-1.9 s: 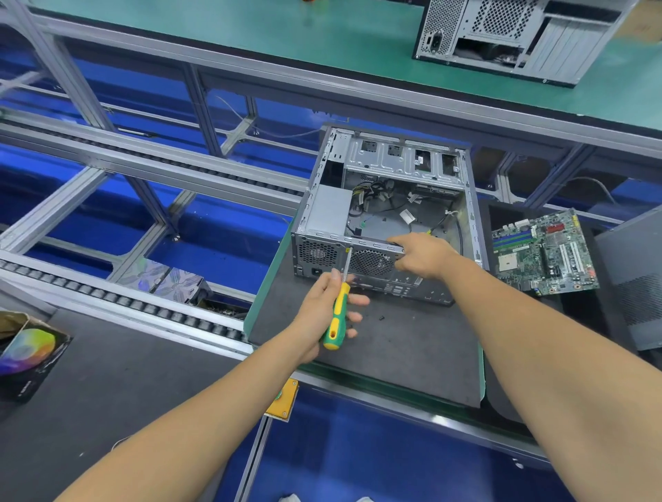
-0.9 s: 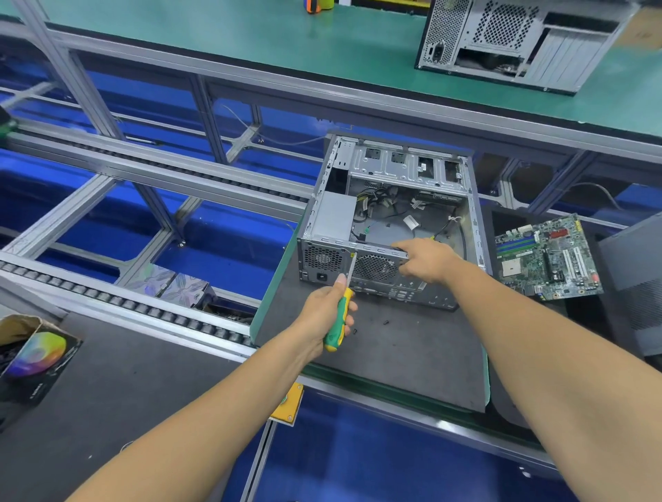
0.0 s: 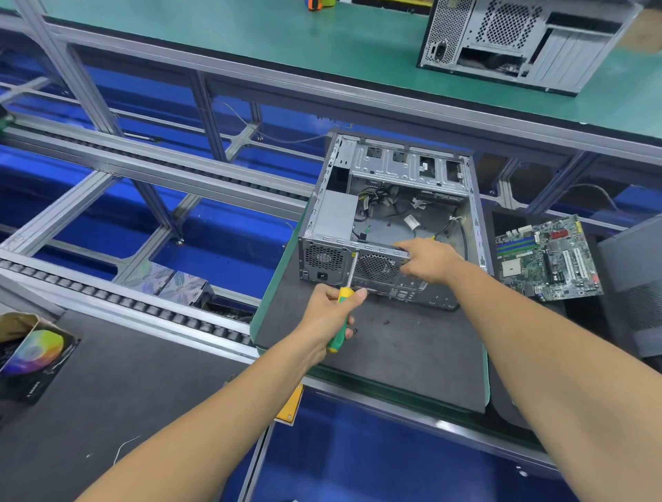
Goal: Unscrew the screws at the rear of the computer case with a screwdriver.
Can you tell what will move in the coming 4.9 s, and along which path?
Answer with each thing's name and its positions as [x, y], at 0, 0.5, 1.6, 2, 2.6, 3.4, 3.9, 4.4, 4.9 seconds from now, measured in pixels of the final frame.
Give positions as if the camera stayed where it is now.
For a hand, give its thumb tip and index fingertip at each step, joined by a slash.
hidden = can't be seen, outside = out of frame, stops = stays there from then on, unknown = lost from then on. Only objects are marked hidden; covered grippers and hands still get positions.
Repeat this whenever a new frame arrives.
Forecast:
left hand: [364, 286]/[343, 298] [343, 280]/[362, 303] [363, 285]/[344, 300] [342, 278]/[356, 296] [342, 278]/[361, 300] [363, 285]/[340, 293] [367, 279]/[349, 288] [362, 275]/[342, 279] [348, 271]/[351, 285]

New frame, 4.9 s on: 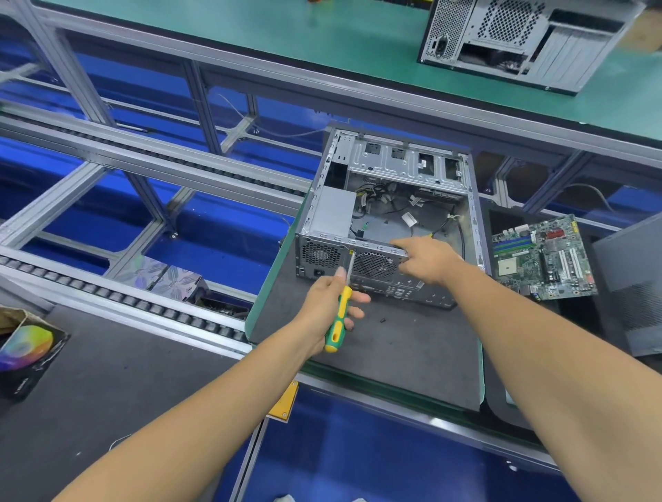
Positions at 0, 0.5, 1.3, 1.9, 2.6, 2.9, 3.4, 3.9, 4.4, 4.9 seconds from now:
green and yellow screwdriver: [339, 314] [347, 314] [341, 322] hidden hidden [328, 295] [329, 324] stops
left hand: [345, 269]/[348, 282] [353, 277]/[359, 283] [354, 258]/[364, 265] [351, 313]/[340, 317] [340, 270]/[332, 264] [335, 280]/[337, 283] [341, 288]/[347, 290] [345, 285]/[352, 288] [343, 285]/[350, 286] [343, 285]/[350, 283]

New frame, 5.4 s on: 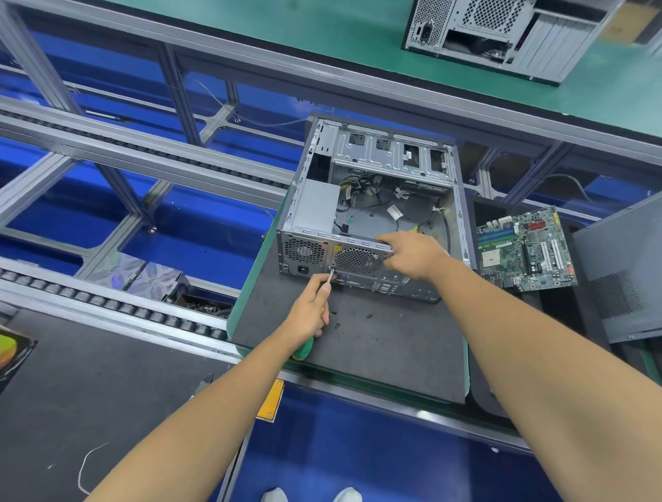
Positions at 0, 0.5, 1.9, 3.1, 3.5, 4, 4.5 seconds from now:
green and yellow screwdriver: [311, 322] [326, 327] stops
left hand: [327, 283]/[335, 279] [333, 285]/[343, 293] [348, 287]/[334, 294] [331, 274]/[320, 282] [357, 250]/[353, 230] [353, 247]/[345, 234] [354, 247]/[347, 236]
right hand: [387, 260]/[369, 238] [388, 260]/[368, 237] [389, 262]/[371, 236] [327, 323]/[318, 341] [334, 325]/[321, 341] [333, 326]/[322, 332] [322, 327]/[325, 327]

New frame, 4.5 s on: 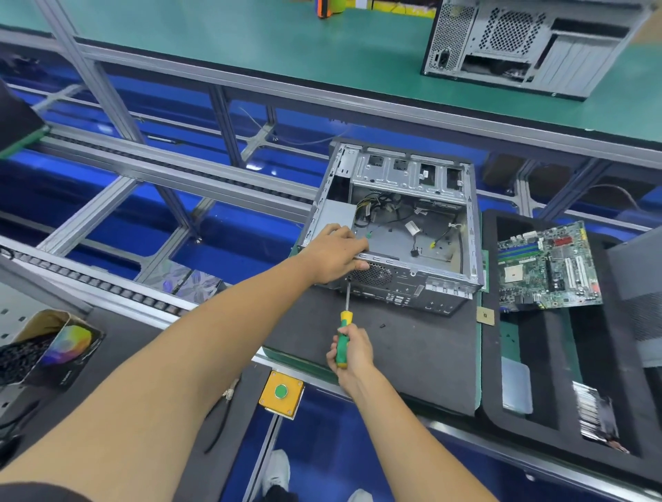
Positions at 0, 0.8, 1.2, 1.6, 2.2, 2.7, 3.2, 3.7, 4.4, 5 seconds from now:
left hand: [366, 262]/[361, 251] [366, 263]/[358, 251] [365, 265]/[361, 251] [365, 263]/[361, 251] [365, 263]/[360, 252] [364, 263]/[362, 251] [364, 264]/[361, 251] [364, 268]/[369, 246] [340, 327]/[331, 339] [342, 329]/[347, 331]
right hand: [337, 334]/[339, 334] [337, 325]/[320, 330] [341, 324]/[326, 331] [345, 326]/[331, 335] [346, 326]/[332, 334] [346, 326]/[335, 327] [334, 323]/[328, 326] [334, 323]/[331, 324] [334, 323]/[332, 325] [339, 321]/[326, 325]

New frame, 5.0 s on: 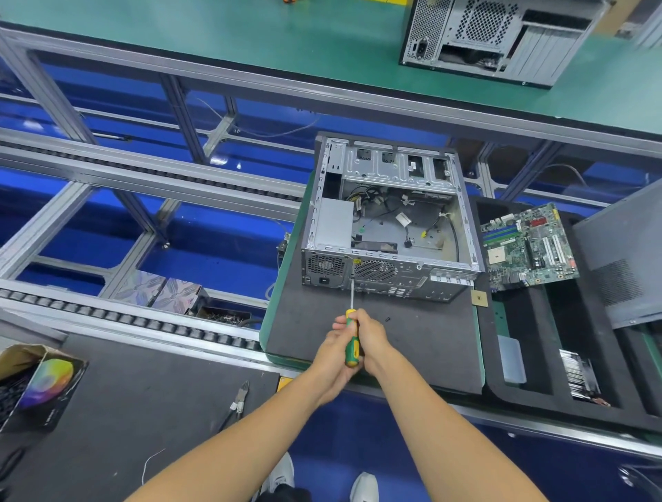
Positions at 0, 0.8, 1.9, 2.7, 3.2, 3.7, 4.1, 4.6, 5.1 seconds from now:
green and yellow screwdriver: [352, 331] [341, 330] [344, 331] [347, 332] [333, 329] [347, 333] [348, 334] [351, 335] [344, 333]
left hand: [354, 329]/[358, 330] [340, 323]/[347, 329] [348, 332]/[346, 337] [347, 319]/[358, 329] [345, 316]/[334, 330] [350, 312]/[349, 327] [343, 311]/[361, 327] [349, 313]/[364, 323] [339, 311]/[358, 323]
right hand: [347, 320]/[336, 325] [347, 314]/[333, 323] [366, 258]/[380, 220] [371, 264]/[366, 243] [371, 268]/[364, 244] [375, 269]/[371, 250] [373, 267]/[364, 241] stops

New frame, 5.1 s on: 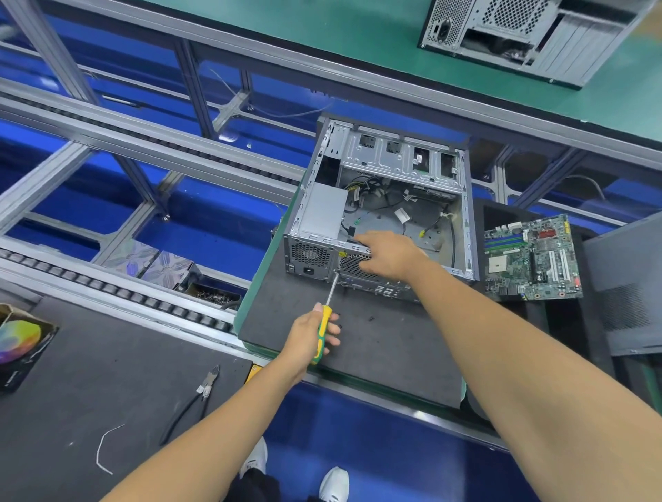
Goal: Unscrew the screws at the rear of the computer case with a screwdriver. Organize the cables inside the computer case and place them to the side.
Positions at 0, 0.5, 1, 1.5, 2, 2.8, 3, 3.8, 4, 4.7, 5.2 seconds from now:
green and yellow screwdriver: [322, 328] [319, 329] [314, 328] [316, 329] [311, 333] [262, 315] [307, 294] stops
black cooling fan: [360, 240] [360, 240] [360, 240] [360, 241] [360, 241] [361, 240] [362, 238] [365, 233] [383, 226] [539, 245] [542, 340]
left hand: [319, 305]/[337, 320] [320, 302]/[334, 311] [321, 298]/[325, 302] [341, 278]/[335, 283] [336, 275]/[335, 282] [335, 297]/[332, 285] [339, 295]/[331, 289] [344, 256]/[348, 239] [376, 218]/[374, 183] [523, 246]/[506, 242] [512, 329]/[504, 323]
right hand: [360, 262]/[353, 235] [360, 262]/[353, 234] [360, 261]/[353, 233] [360, 262]/[352, 236] [360, 262]/[352, 236] [359, 245]/[357, 247] [367, 238]/[372, 249] [385, 221]/[382, 236] [403, 213]/[400, 223] [531, 270]/[537, 266] [565, 350]/[561, 356]

